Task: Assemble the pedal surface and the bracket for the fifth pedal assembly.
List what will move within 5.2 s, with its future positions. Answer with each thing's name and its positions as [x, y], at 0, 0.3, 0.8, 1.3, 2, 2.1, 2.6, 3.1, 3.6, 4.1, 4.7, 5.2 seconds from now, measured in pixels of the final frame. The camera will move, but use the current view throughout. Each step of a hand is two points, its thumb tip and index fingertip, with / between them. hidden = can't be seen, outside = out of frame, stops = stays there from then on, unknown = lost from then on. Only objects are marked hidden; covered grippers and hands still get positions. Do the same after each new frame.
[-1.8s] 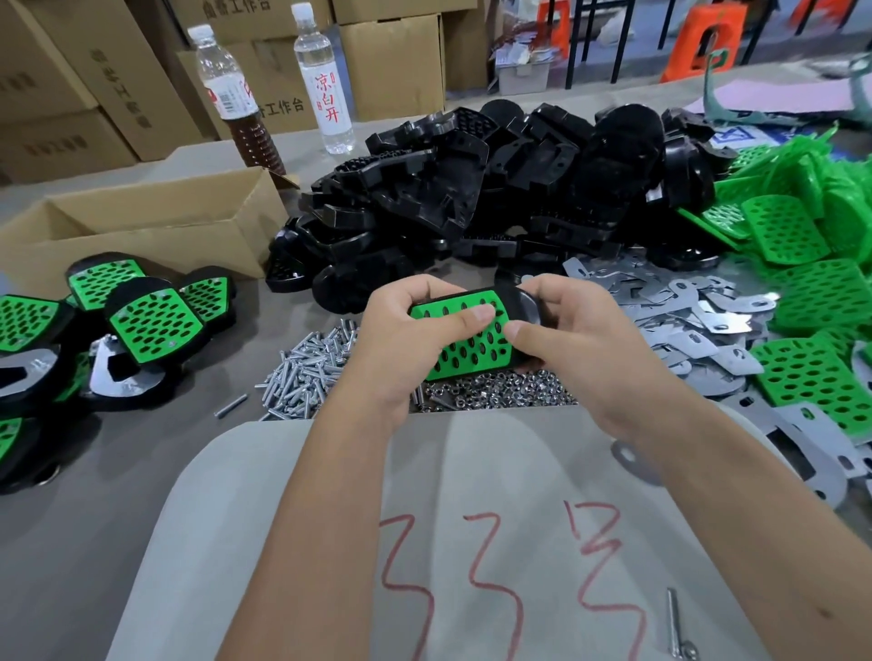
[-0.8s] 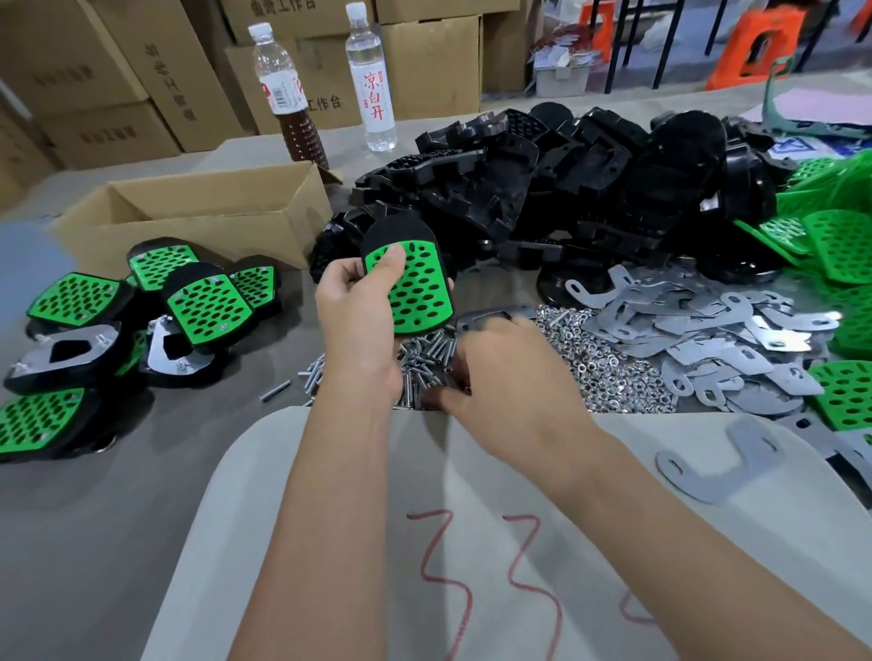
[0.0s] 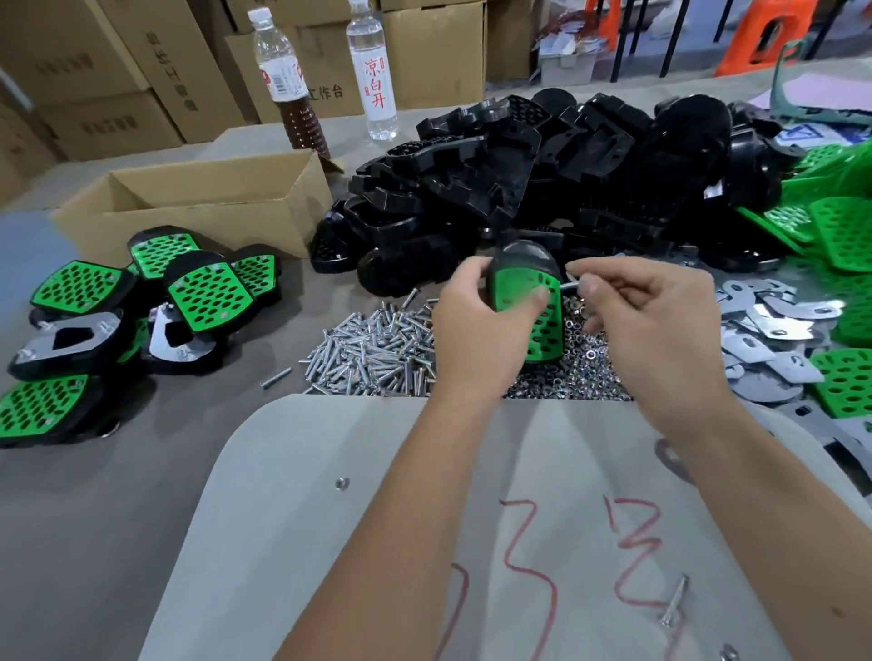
black pedal with green perforated plate: [526, 303] [528, 309] [545, 307] [550, 275] [558, 281] [559, 270] [541, 293] [472, 281] [498, 275] [513, 273] [503, 255] [521, 256]
silver screw: [568, 285] [568, 289] [576, 284] [574, 272] hidden hidden hidden [487, 257] [513, 246] [528, 246] [513, 220] [528, 220]
left hand: [538, 288]/[519, 270] [534, 299]/[522, 278] [550, 305]/[545, 274] [556, 297]/[548, 259] [551, 305]/[567, 258] [556, 295]/[560, 254] [544, 294]/[547, 250] [471, 275]/[471, 260] [493, 279]/[485, 253] [512, 279]/[499, 249] [502, 263]/[484, 242] [513, 255]/[502, 241]
right hand: [586, 281]/[571, 266] [583, 282]/[584, 280] [589, 281]/[587, 288] [585, 287]/[580, 288] [588, 276]/[583, 323] [595, 260]/[586, 303] [574, 266]/[571, 274] [543, 323]/[545, 340] [542, 297]/[558, 310] [553, 313]/[542, 312] [546, 270]/[567, 273] [550, 287]/[556, 281]

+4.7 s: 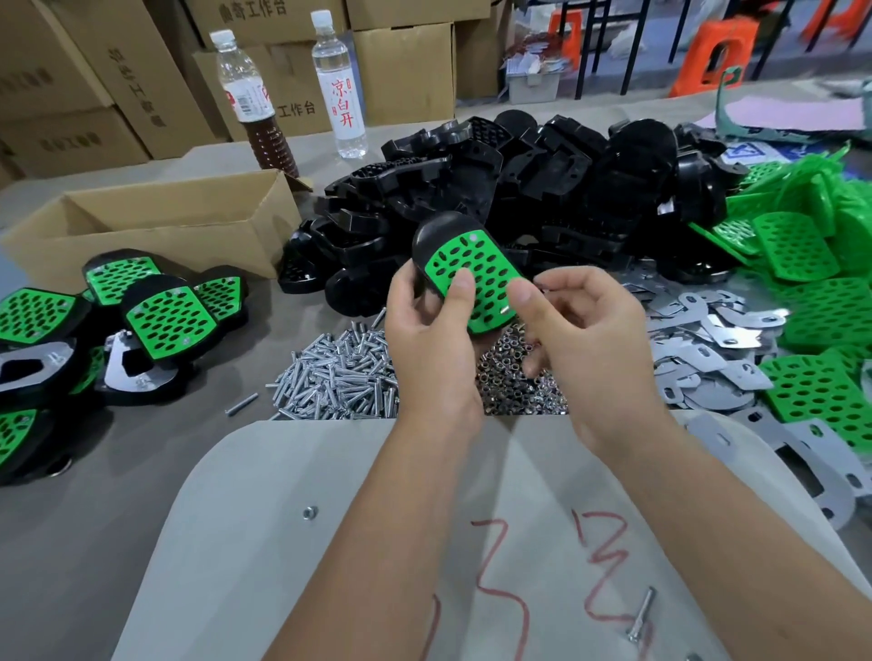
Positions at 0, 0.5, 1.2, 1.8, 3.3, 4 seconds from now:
black pedal with green perforated plate: [466, 273] [483, 273] [466, 282] [524, 306] [541, 303] [511, 307]
silver screw: [474, 238] [488, 238] [469, 253] hidden [555, 275] [529, 275]
silver screw: [505, 311] [500, 314] [493, 318] [541, 355] [563, 352] [526, 357]
silver screw: hidden hidden hidden [536, 289] [520, 276] [499, 278]
left hand: [465, 280]/[447, 260] [475, 273]/[464, 260] [451, 272]/[448, 267] [507, 307]/[521, 279] [521, 312]/[533, 275] [482, 272]/[504, 287]
right hand: [507, 288]/[528, 289] [513, 303]/[519, 296] [530, 345]/[536, 345] [557, 275]/[554, 268] [588, 244]/[577, 268] [534, 276]/[547, 335]

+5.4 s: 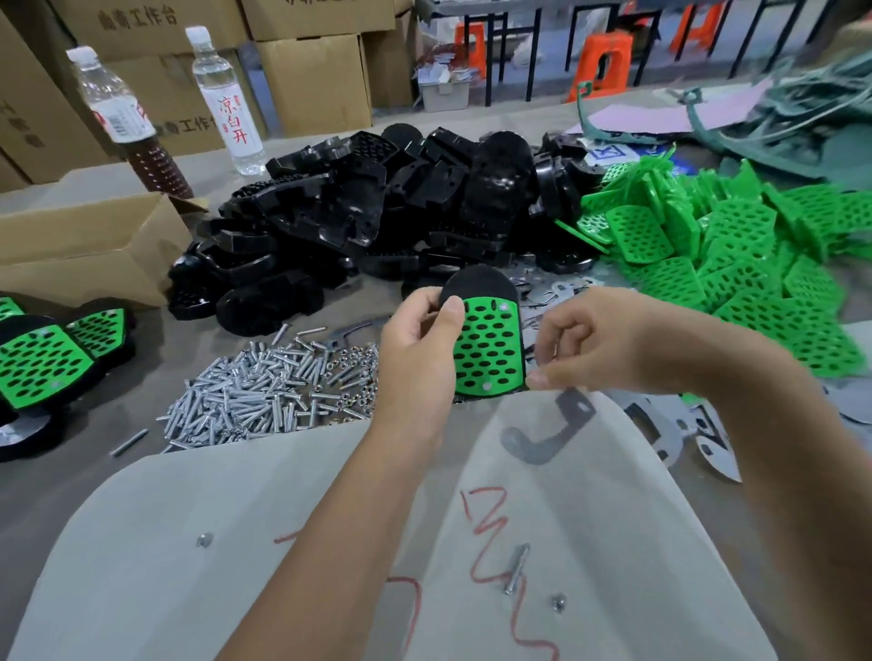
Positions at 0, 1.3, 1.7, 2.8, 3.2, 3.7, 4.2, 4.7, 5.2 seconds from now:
black pedal with green perforated plate: [482, 331] [664, 314] [622, 303] [372, 326] [376, 324] [385, 324] [371, 311] [376, 314] [400, 314]
silver screw: [505, 307] [689, 289] [586, 291] [345, 296] [348, 300] [359, 300] [352, 302] [359, 303] [386, 287]
silver screw: [486, 386] [692, 363] [598, 357] [382, 344] [385, 365] [393, 368] [403, 367] [397, 373] [413, 358]
silver screw: hidden hidden hidden [384, 293] [392, 291] [403, 294] [388, 286] [396, 293] [420, 288]
curved metal bracket: hidden hidden hidden [450, 297] [444, 314] [443, 254] [394, 312] [399, 318] [424, 312]
left hand: [453, 303]/[471, 309] [623, 284]/[647, 297] [665, 241]/[630, 267] [321, 288]/[387, 302] [375, 315]/[395, 299] [386, 319]/[377, 289] [374, 315]/[358, 281] [379, 320]/[361, 283] [388, 368]/[398, 295]
right hand: [522, 381]/[552, 372] [729, 323]/[761, 337] [774, 231]/[803, 275] [458, 278]/[461, 287] [449, 277]/[443, 267] [483, 242]/[430, 253] [398, 321]/[398, 312] [401, 318]/[406, 332] [424, 313]/[427, 331]

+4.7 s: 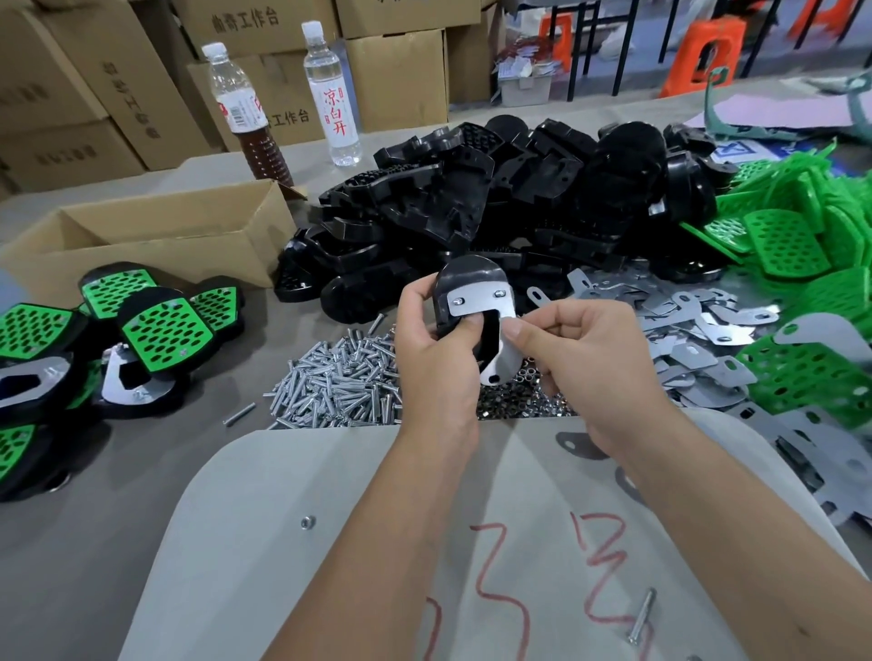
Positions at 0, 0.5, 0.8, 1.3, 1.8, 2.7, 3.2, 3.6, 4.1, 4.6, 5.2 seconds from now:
black pedal with green perforated plate: [476, 313] [501, 316] [504, 305] [515, 313] [515, 304] [532, 312] [510, 327] [511, 327] [514, 319] [516, 319] [531, 292]
silver screw: [459, 301] [490, 286] [493, 279] [503, 283] [503, 271] [518, 281] [490, 306] [492, 310] [487, 303] [488, 300] [510, 268]
silver screw: [493, 377] [511, 363] [518, 356] hidden hidden hidden [512, 386] [513, 387] [516, 382] [518, 380] [526, 355]
silver screw: [499, 293] [526, 290] [530, 280] [541, 281] [541, 271] [562, 285] [536, 304] [539, 307] [535, 297] [534, 294] [558, 269]
curved metal bracket: [501, 320] [527, 315] [532, 308] [542, 309] [542, 299] [552, 312] [532, 335] [534, 337] [536, 330] [535, 328] [551, 301]
left hand: [478, 320]/[464, 281] [485, 371]/[499, 296] [500, 348]/[504, 275] [511, 369]/[516, 307] [503, 355]/[512, 306] [516, 346]/[522, 328] [503, 322]/[497, 305] [504, 322]/[496, 309] [502, 315]/[501, 303] [498, 310]/[508, 304] [524, 335]/[529, 322]
right hand: [504, 320]/[508, 336] [526, 316]/[528, 335] [538, 303]/[528, 321] [552, 301]/[543, 322] [545, 294]/[551, 312] [548, 289]/[538, 283] [518, 312]/[511, 291] [519, 313]/[511, 293] [518, 306]/[522, 310] [519, 306]/[524, 307] [546, 289]/[547, 280]

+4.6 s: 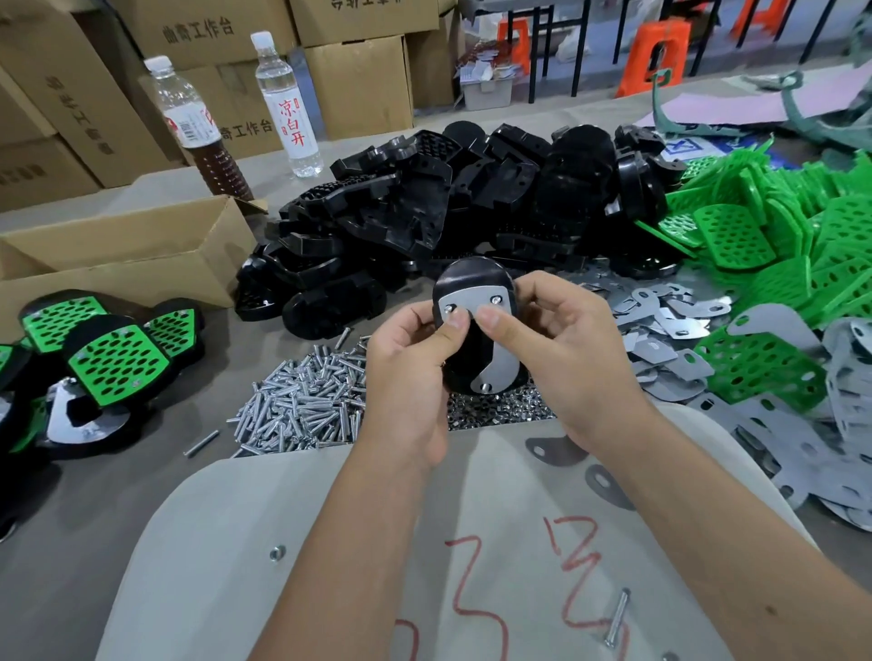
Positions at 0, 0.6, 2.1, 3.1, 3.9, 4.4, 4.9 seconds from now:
black pedal with green perforated plate: [480, 326] [493, 298] [583, 249] [704, 231] [486, 316] [482, 317] [477, 315]
silver screw: [451, 308] [471, 275] [577, 215] [717, 191] [459, 290] [455, 293] [447, 291]
silver screw: [485, 387] [492, 361] [555, 295] [663, 259] [496, 364] [490, 372] [492, 373]
silver screw: [496, 300] [518, 274] [619, 231] [752, 219] [499, 285] [497, 285] [492, 278]
curved metal bracket: [499, 334] [513, 306] [602, 255] [723, 238] [506, 318] stops
curved metal bracket: hidden hidden hidden [584, 276] [466, 323] [460, 326] [455, 324]
left hand: [461, 318]/[471, 311] [489, 341]/[493, 328] [510, 279]/[520, 298] [554, 258]/[566, 271] [455, 331]/[457, 318] [458, 318]/[435, 331] [469, 315]/[457, 317]
right hand: [482, 313]/[486, 313] [507, 294]/[507, 285] [595, 254]/[592, 253] [718, 234]/[710, 238] [502, 312]/[491, 309] [502, 313]/[489, 310] [502, 308]/[478, 291]

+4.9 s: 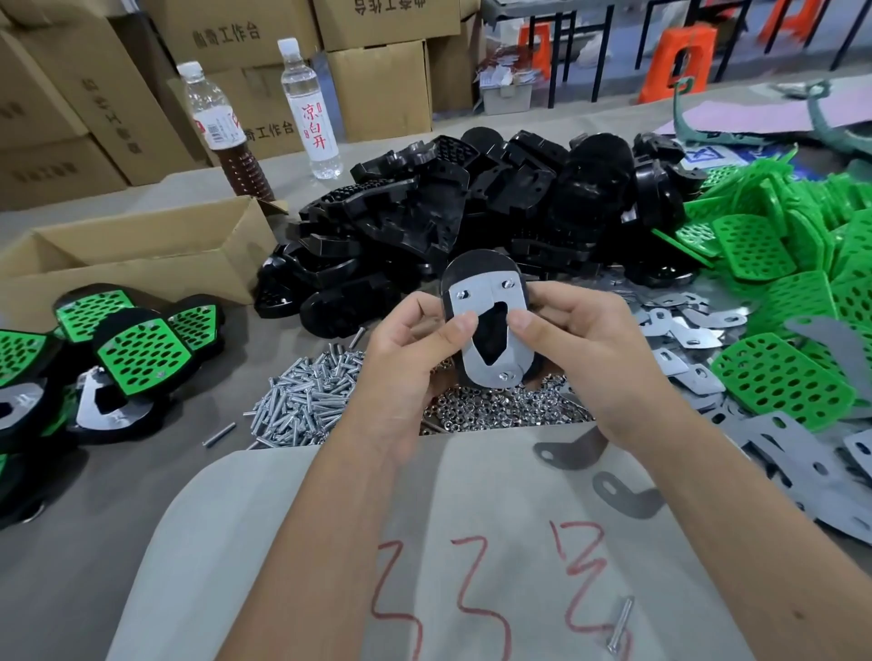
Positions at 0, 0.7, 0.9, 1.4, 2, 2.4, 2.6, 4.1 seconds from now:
black pedal with green perforated plate: [490, 319] [414, 323] [441, 336] [481, 350] [477, 352] stops
silver screw: [462, 294] [386, 298] [419, 304] [467, 316] [464, 321] stops
silver screw: [504, 376] [436, 358] [452, 376] [481, 401] [475, 404] [478, 405] [482, 406] [467, 408]
silver screw: [507, 284] [424, 286] [457, 300] hidden hidden hidden hidden hidden
curved metal bracket: [515, 322] [441, 319] [466, 334] [503, 360] [499, 363] stops
curved metal bracket: [469, 327] [400, 332] [422, 343] [459, 361] [455, 364] stops
small steel nuts: hidden [495, 388] [504, 313] [496, 324] [498, 323] [498, 320] [499, 322] [499, 330]
left hand: [483, 319]/[471, 321] [409, 302]/[387, 327] [440, 314]/[417, 331] [482, 329]/[462, 339] [479, 337]/[456, 346] stops
right hand: [516, 313]/[493, 295] [489, 378]/[500, 383] [501, 329]/[511, 319] [498, 328]/[504, 316] [500, 333]/[500, 325] [501, 330]/[505, 325] [500, 329]/[507, 329] [493, 335]/[510, 336]

